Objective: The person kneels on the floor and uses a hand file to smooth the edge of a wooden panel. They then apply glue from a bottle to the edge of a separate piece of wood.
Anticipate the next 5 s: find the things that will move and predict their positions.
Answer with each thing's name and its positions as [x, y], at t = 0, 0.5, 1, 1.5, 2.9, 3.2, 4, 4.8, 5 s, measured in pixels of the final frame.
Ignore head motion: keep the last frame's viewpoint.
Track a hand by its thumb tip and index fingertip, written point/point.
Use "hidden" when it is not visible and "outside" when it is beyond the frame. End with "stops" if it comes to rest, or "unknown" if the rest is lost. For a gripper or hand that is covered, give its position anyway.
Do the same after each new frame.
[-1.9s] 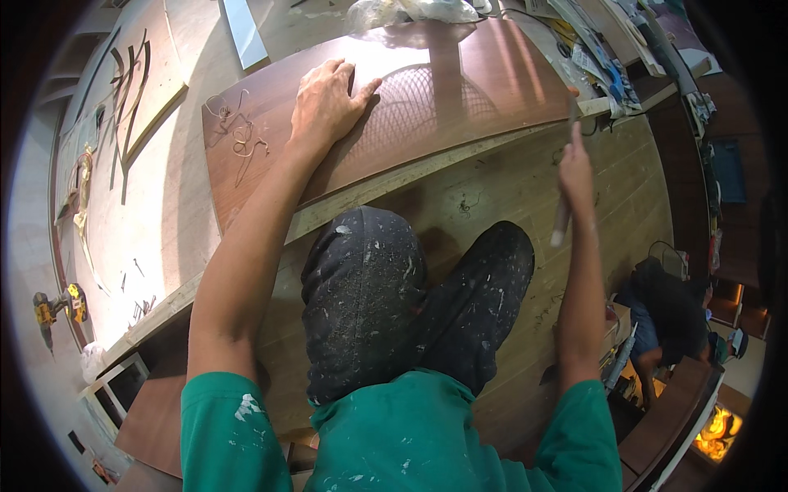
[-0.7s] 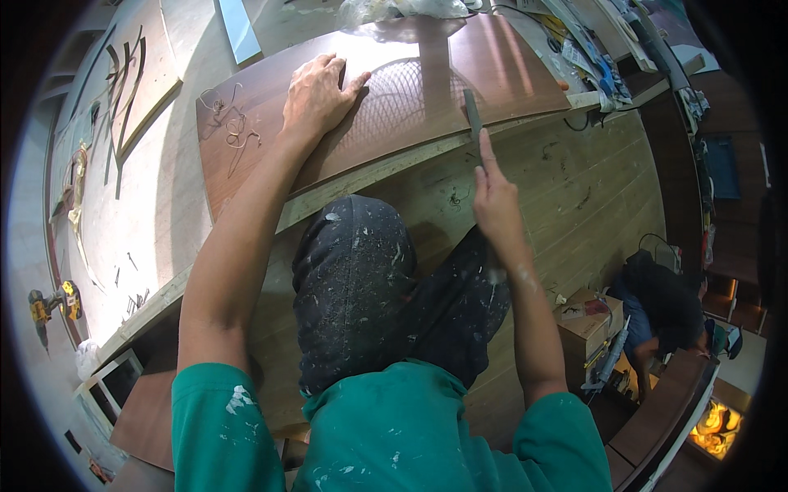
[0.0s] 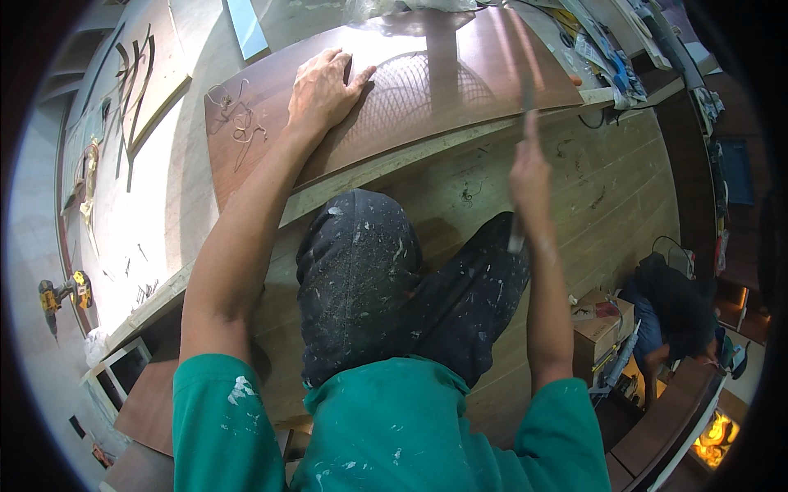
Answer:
metal hand file: [523, 160] [558, 162] [577, 156] [479, 186] [573, 159] [540, 167] [478, 182] [511, 173] [472, 183]
right hand: [534, 139]/[548, 110] [557, 143]/[566, 116] [574, 133]/[584, 109] [485, 171]/[496, 129] [563, 141]/[577, 116] [540, 146]/[552, 115] [474, 171]/[483, 128] [496, 150]/[508, 115] [483, 158]/[495, 119]

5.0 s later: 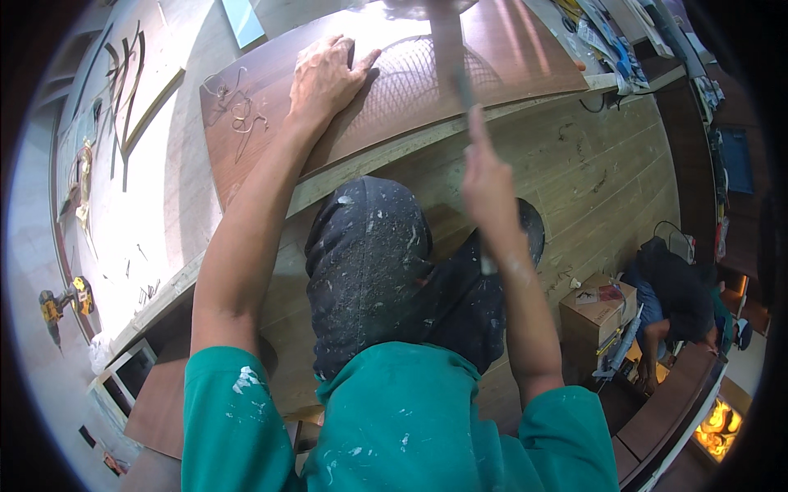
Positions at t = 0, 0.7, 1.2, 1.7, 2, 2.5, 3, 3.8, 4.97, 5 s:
metal hand file: [478, 167] [573, 137] [533, 154] [484, 190] [532, 226] [536, 149] [549, 137] [589, 132] stops
brown laminated wooden panel: [393, 79] [402, 77] [400, 79] [407, 78] [403, 83] [452, 61] [447, 64] [447, 64] [444, 76] [445, 77]
left hand: [378, 53]/[349, 46] [379, 51]/[351, 38] [367, 52]/[341, 40] [333, 73]/[308, 59] [221, 140]/[206, 139] [288, 110]/[288, 106] outside/[420, 481] [497, 175]/[510, 168] [344, 58]/[299, 47] [345, 57]/[300, 46]
right hand: [488, 143]/[499, 104] [568, 120]/[581, 95] [549, 121]/[561, 93] [487, 181]/[507, 138] [527, 211]/[546, 179] [532, 149]/[542, 117] [548, 121]/[562, 95] [581, 126]/[591, 101] [592, 122]/[600, 100] [595, 120]/[603, 99]

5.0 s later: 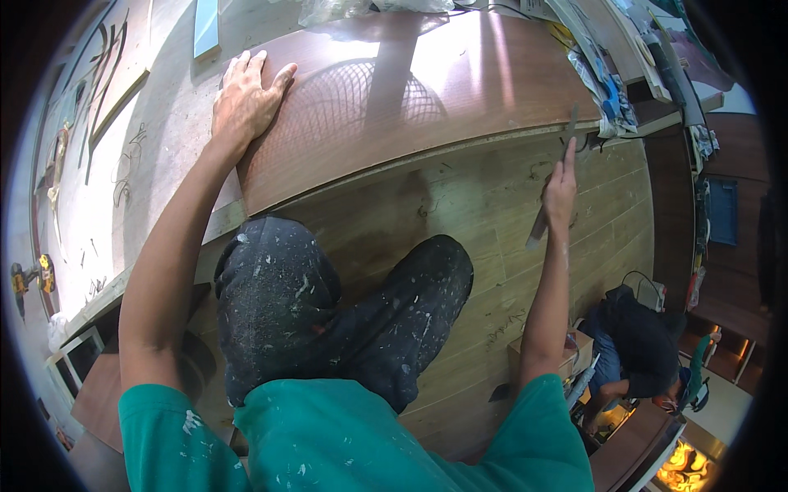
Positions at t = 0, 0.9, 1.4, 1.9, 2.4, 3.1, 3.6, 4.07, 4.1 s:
metal hand file: [558, 177] [503, 189] [486, 192] [527, 177] [561, 165] [504, 178] [443, 204] [427, 198] [448, 194]
brown laminated wooden panel: [406, 96] [408, 93] [413, 92] [418, 91] [423, 90] [410, 92] stops
right hand: [568, 158]/[582, 136] [516, 163]/[531, 128] [493, 168]/[506, 128] [519, 153]/[537, 123] [560, 148]/[580, 126] [512, 162]/[528, 128] [455, 184]/[475, 143] [424, 195]/[441, 150] [444, 182]/[464, 140]

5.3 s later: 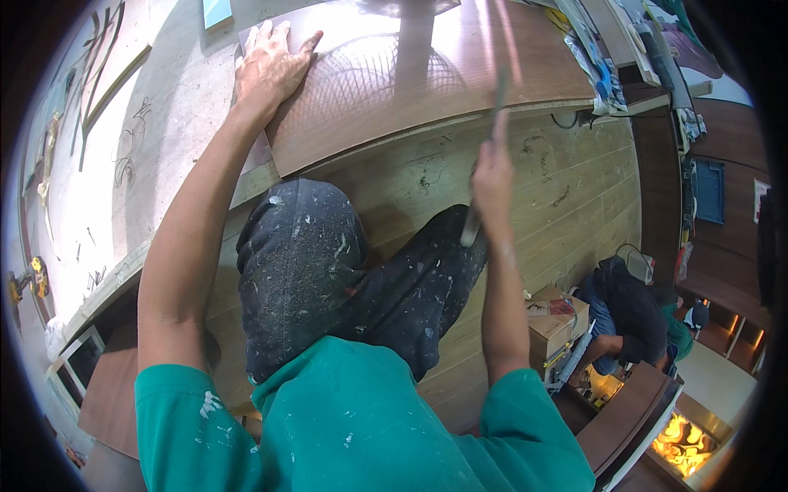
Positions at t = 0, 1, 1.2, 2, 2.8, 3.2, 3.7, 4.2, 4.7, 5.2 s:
metal hand file: [489, 157] [435, 177] [499, 156] [547, 147] [445, 179] [437, 169] [469, 175] [486, 178] [454, 179] [458, 179]
brown laminated wooden panel: [416, 74] [423, 70] [424, 68] [430, 72] [425, 72] [401, 75] [397, 82] [402, 79] stops
left hand: [323, 35]/[283, 22] [332, 37]/[296, 23] [331, 34]/[298, 23] [333, 33]/[295, 21] [302, 25]/[284, 23] [278, 38]/[261, 31] [286, 41]/[280, 31] [284, 38]/[284, 30] [286, 41]/[286, 32] [280, 39]/[279, 31]
right hand: [501, 138]/[521, 109] [441, 160]/[462, 117] [487, 139]/[511, 106] [542, 133]/[561, 110] [444, 166]/[461, 123] [445, 161]/[466, 120] [467, 168]/[491, 133] [477, 159]/[498, 125] [440, 165]/[467, 126] [462, 153]/[486, 118]

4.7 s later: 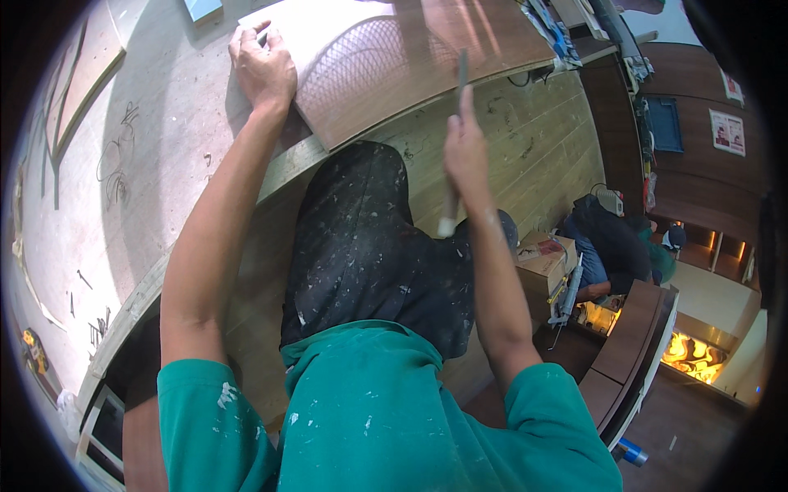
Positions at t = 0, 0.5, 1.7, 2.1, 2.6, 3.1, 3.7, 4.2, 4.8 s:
metal hand file: [458, 141] [460, 141] [500, 108] [481, 114] [471, 133] [423, 152] [385, 180] [374, 179] [398, 161]
left hand: [278, 32]/[273, 24] [271, 30]/[265, 24] [268, 27]/[264, 22] [262, 28]/[258, 24] [267, 28]/[264, 22] [267, 27]/[268, 22] [248, 22]/[266, 22] stops
right hand: [444, 130]/[461, 95] [460, 118]/[475, 86] [498, 92]/[514, 72] [473, 106]/[490, 78] [454, 116]/[469, 85] [406, 143]/[425, 100] [368, 177]/[380, 126] [358, 173]/[372, 119] [395, 151]/[406, 104]

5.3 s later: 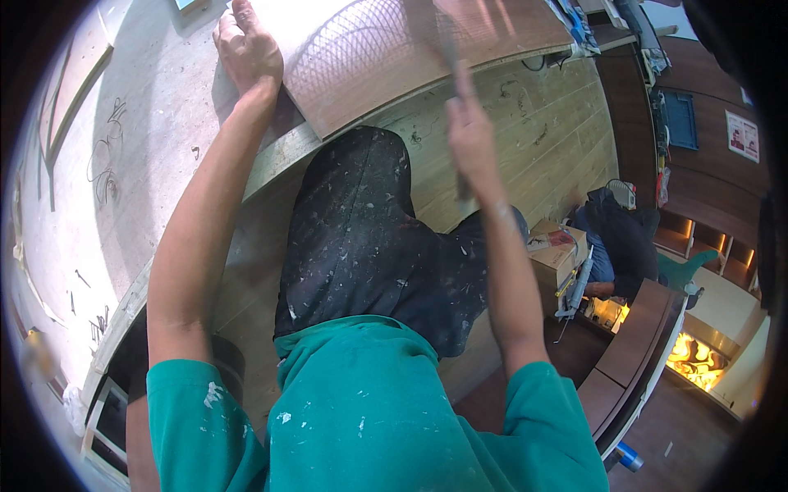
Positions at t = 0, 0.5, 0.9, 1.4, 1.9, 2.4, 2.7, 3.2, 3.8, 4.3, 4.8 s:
metal hand file: [458, 117] [495, 112] [461, 132] [458, 133] [446, 127] [415, 135] [395, 140] [414, 133] [370, 178] [394, 151] [439, 114]
right hand: [450, 105]/[463, 65] [485, 95]/[498, 64] [464, 116]/[478, 78] [445, 117]/[461, 77] [425, 114]/[447, 71] [400, 122]/[422, 74] [375, 137]/[393, 87] [389, 128]/[409, 79] [373, 167]/[387, 107] [380, 142]/[392, 86] [411, 102]/[431, 58]

